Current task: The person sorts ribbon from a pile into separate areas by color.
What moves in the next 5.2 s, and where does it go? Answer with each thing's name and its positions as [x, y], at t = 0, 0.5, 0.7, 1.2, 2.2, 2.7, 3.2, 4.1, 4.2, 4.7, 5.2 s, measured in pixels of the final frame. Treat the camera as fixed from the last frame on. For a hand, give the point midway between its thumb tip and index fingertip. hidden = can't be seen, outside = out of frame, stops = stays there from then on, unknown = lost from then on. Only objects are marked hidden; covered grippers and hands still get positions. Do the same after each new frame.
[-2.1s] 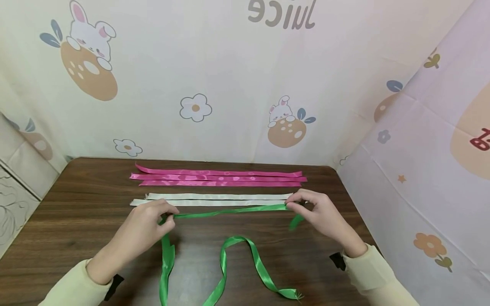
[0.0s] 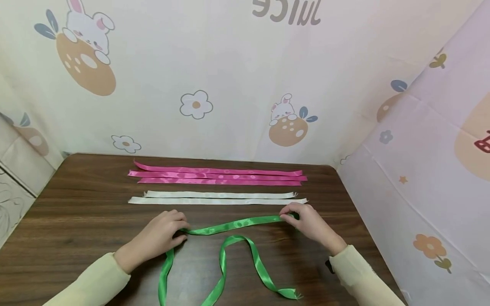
green satin ribbon: [217, 229] [218, 226] [217, 222] [218, 216] stops
left hand: [194, 236] [194, 232] [188, 227] [171, 223] [144, 214] [141, 216] [139, 216] [138, 214] [138, 212] [168, 216] [205, 230]
right hand: [288, 220] [290, 219] [291, 217] [298, 213] [308, 212] [309, 215] [314, 215] [319, 211] [320, 209] [309, 208] [282, 219]

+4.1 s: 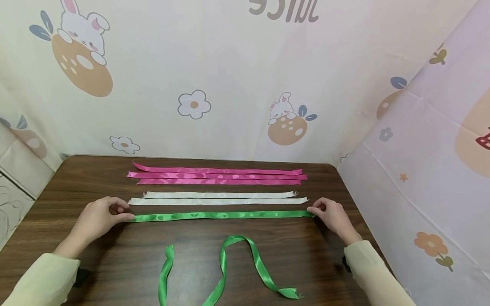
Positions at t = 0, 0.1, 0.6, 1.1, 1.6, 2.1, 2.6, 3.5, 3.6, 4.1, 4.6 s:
green satin ribbon: [223, 262] [223, 262] [223, 262] [223, 262] [223, 262] [223, 262] [216, 267] [212, 246] [213, 244] [217, 234] [217, 224]
left hand: [137, 215] [137, 213] [167, 217] [204, 230] [226, 240] [234, 247] [232, 250] [208, 252] [204, 251] [187, 245] [164, 233]
right hand: [319, 210] [320, 208] [309, 207] [282, 219] [260, 233] [250, 242] [253, 243] [268, 234] [272, 233] [288, 225] [304, 219]

